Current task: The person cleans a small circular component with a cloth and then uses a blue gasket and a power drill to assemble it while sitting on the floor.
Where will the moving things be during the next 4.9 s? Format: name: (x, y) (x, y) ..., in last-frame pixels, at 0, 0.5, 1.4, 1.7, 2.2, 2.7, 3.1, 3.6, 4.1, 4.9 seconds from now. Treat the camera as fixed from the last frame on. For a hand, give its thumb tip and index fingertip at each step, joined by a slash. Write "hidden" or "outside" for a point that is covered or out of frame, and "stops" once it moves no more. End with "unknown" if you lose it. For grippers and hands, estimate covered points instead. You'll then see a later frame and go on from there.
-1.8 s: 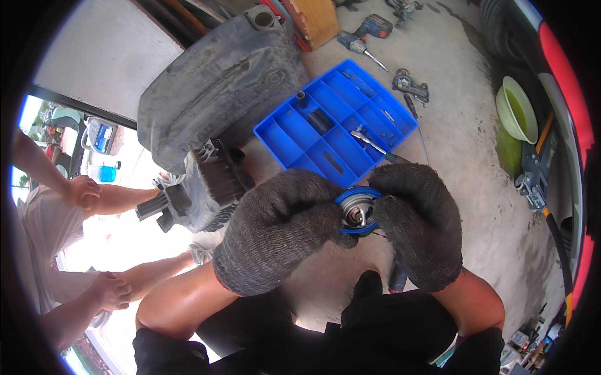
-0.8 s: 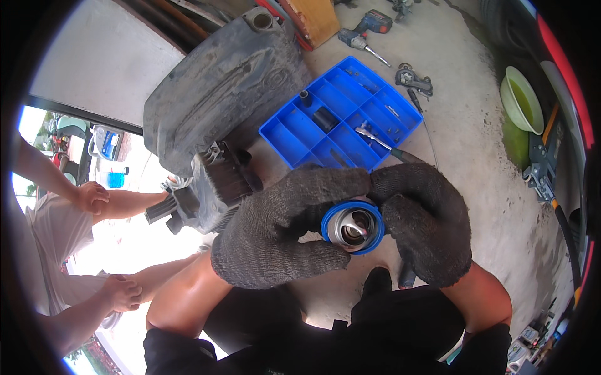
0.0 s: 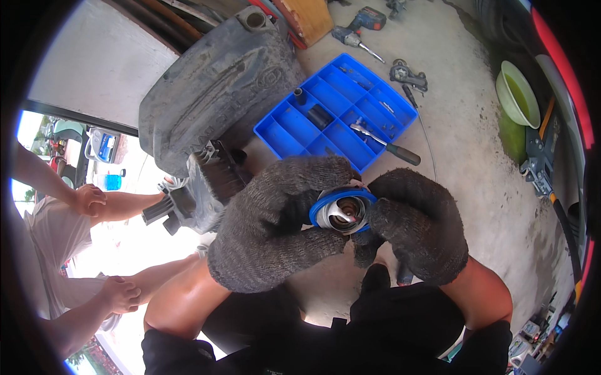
round metal thermostat: (344, 212) (350, 205) (349, 207) (348, 211) (359, 212) (348, 210) (354, 210) (347, 208) (350, 208) (351, 216)
blue rubber gasket ring: (343, 195) (350, 189) (352, 194) (348, 195) (357, 192) (346, 189) (352, 190) (348, 190) (351, 193) (351, 199)
left hand: (343, 258)/(337, 174) (342, 243)/(346, 171) (340, 243)/(345, 179) (340, 248)/(338, 183) (344, 245)/(335, 174) (342, 225)/(341, 174) (335, 214)/(339, 176) (320, 198)/(330, 182) (325, 209)/(328, 189) (331, 218)/(337, 199)
right hand: (374, 213)/(367, 202) (374, 218)/(371, 183) (373, 221)/(376, 164) (378, 213)/(374, 170) (379, 209)/(375, 188) (372, 207)/(369, 176) (371, 210)/(372, 185) (366, 218)/(377, 200) (368, 219)/(378, 203) (367, 212)/(369, 194)

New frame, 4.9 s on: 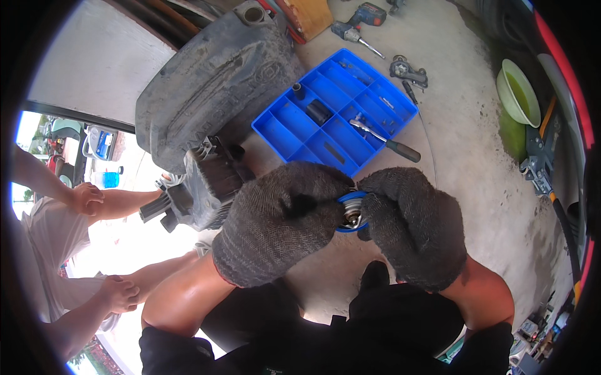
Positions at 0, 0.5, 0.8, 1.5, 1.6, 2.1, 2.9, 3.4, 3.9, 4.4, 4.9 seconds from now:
round metal thermostat: (352, 215) (347, 218) (351, 212) (344, 201) (346, 201) (345, 219) (338, 213) (352, 216) (345, 205) (344, 197) (344, 196)
blue rubber gasket ring: (352, 197) (349, 202) (353, 195) (346, 184) (348, 184) (326, 221) (318, 218) (351, 206) (340, 196) (345, 183) (341, 179)
left hand: (331, 217)/(337, 197) (323, 212)/(336, 192) (327, 208)/(338, 189) (316, 203)/(329, 183) (322, 203)/(329, 177) (341, 250)/(360, 184) (336, 237)/(347, 180) (346, 244)/(348, 185) (355, 238)/(343, 171) (353, 209)/(338, 171) (341, 205)/(332, 166)
right hand: (368, 211)/(370, 192) (368, 221)/(372, 205) (373, 213)/(373, 204) (369, 206)/(363, 183) (371, 205)/(363, 182) (379, 220)/(368, 181) (360, 212)/(361, 206) (367, 223)/(374, 202) (364, 218)/(363, 205) (373, 221)/(378, 204) (373, 220)/(379, 205)

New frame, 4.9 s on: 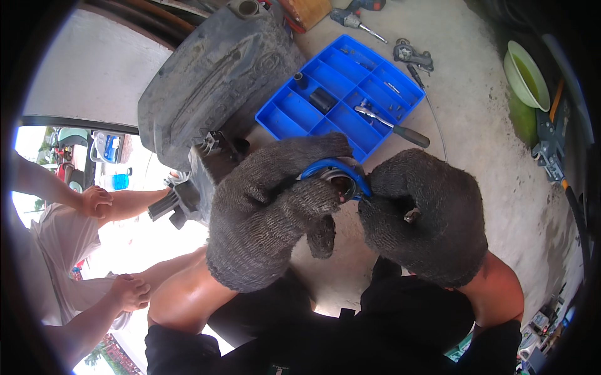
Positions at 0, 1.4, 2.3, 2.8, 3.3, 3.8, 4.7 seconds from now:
round metal thermostat: (340, 184) (344, 174) (360, 181) (358, 177) (357, 163) (358, 162) (367, 181)
blue rubber gasket ring: (338, 166) (342, 155) (359, 164) (357, 163) (363, 147) (360, 149) (368, 161)
left hand: (334, 194)/(329, 152) (341, 192)/(333, 142) (349, 213)/(343, 141) (330, 205)/(328, 191) (328, 179)/(324, 163) (333, 180)/(333, 137) (338, 195)/(333, 153)
right hand: (376, 210)/(381, 192) (382, 181)/(385, 143) (384, 195)/(386, 147) (383, 186)/(386, 143) (381, 180)/(381, 135) (362, 187)/(367, 141) (353, 205)/(373, 169)

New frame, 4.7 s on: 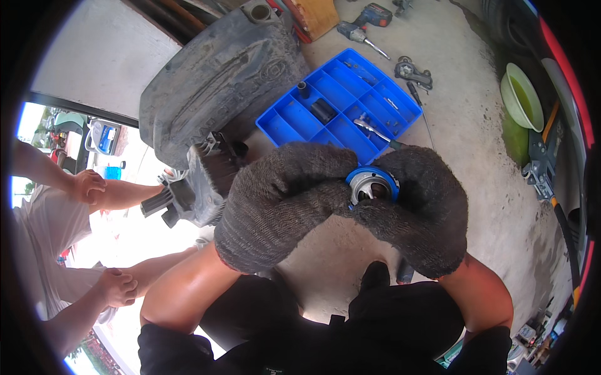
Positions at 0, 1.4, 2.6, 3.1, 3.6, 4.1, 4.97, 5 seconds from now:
round metal thermostat: (371, 190) (368, 204) (354, 204) (350, 199) (378, 245) (362, 227) (361, 216) (359, 216)
blue rubber gasket ring: (373, 172) (375, 185) (352, 190) (349, 185) (377, 235) (359, 212) (358, 196) (357, 195)
left hand: (343, 202)/(340, 163) (345, 239)/(352, 170) (357, 247)/(350, 156) (356, 244)/(355, 165) (372, 270)/(396, 219) (356, 270)/(356, 187) (359, 242)/(346, 169) (357, 243)/(346, 172)
right hand: (358, 211)/(377, 179) (362, 224)/(369, 180) (378, 222)/(374, 172) (384, 212)/(387, 171) (402, 188)/(409, 152) (393, 216)/(384, 202) (393, 195)/(384, 193) (393, 195)/(384, 193)

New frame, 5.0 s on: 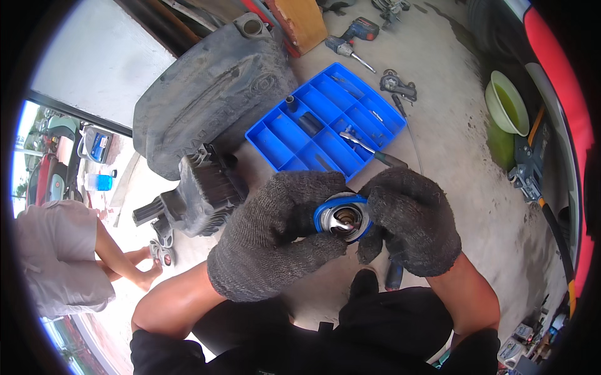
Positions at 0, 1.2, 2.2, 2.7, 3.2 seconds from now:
round metal thermostat: (344, 219) (349, 228) (348, 233) (346, 217) (348, 211)
blue rubber gasket ring: (341, 201) (341, 214) (342, 218) (338, 203) (351, 196)
left hand: (342, 243)/(331, 180) (336, 256)/(342, 202) (334, 251)/(342, 189) (336, 248)/(338, 185) (319, 221)/(325, 194)
right hand: (374, 199)/(366, 199) (369, 205)/(360, 202) (367, 209)/(360, 210) (359, 202)/(357, 193) (339, 231)/(351, 193)

